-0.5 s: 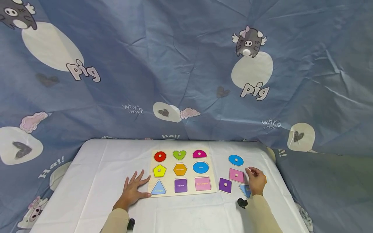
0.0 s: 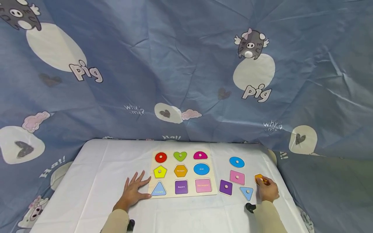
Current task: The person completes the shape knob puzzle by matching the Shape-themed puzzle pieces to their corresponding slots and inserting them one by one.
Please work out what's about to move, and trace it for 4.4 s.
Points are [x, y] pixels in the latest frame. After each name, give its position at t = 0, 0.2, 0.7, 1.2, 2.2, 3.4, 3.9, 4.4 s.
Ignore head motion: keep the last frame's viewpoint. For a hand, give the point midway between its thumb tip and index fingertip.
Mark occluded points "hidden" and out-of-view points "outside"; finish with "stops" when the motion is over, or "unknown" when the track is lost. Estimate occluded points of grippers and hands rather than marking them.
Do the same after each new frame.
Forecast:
orange hexagon puzzle piece: [261, 180] [261, 180] [260, 179] [251, 175] [224, 171] [198, 167] [190, 168] [183, 170]
right hand: [257, 178] [258, 180] [258, 180] [249, 175] [221, 169] [194, 166] [185, 167] [179, 169]

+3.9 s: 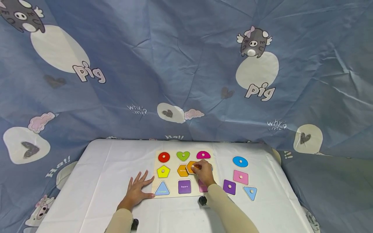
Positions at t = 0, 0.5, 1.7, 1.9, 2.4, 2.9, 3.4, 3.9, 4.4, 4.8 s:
orange hexagon puzzle piece: [193, 168] [186, 169] stops
right hand: [188, 167] [182, 169] [179, 170] [179, 170] [180, 169] [194, 162] [211, 155] [226, 151] [235, 155] [237, 161]

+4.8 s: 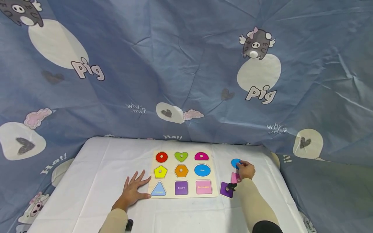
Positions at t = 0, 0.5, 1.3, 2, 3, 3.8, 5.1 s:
blue oval puzzle piece: [238, 164] [239, 164] [231, 166] [223, 168] [212, 169] [205, 169] [202, 170]
right hand: [235, 163] [235, 165] [229, 166] [221, 168] [209, 169] [203, 169] [197, 169]

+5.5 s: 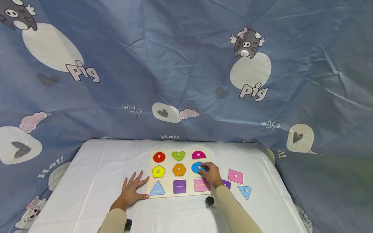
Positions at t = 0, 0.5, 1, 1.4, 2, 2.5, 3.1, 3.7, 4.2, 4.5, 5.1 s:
light blue triangle puzzle piece: [245, 192] [245, 192] [245, 192] [245, 192] [245, 192] [245, 191] [243, 190] [236, 189] [228, 186] [221, 184] [204, 181]
right hand: [196, 168] [211, 169] [224, 173] [231, 178] [238, 188] [242, 190] [242, 189] [233, 188] [225, 186] [218, 184] [201, 180]

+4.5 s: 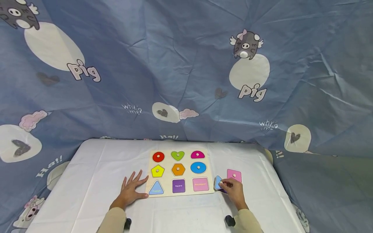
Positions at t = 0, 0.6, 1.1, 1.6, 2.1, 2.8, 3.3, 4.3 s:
light blue triangle puzzle piece: [220, 184] [203, 180] [193, 179] [183, 177] [173, 179] [161, 186] [157, 189] [156, 188]
right hand: [217, 183] [200, 180] [189, 178] [179, 176] [169, 179] [157, 185] [152, 188] [151, 189]

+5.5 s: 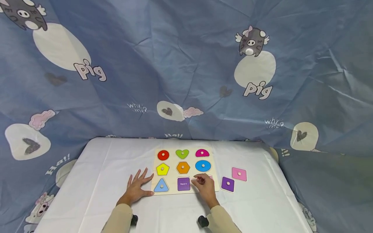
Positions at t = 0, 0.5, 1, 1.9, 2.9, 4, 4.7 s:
purple square puzzle piece: [228, 184] [228, 184] [227, 184] [228, 184] [221, 182] [204, 181] [195, 181]
right hand: [189, 179] [215, 179] [223, 182] [225, 184] [218, 181] [201, 180] [191, 180]

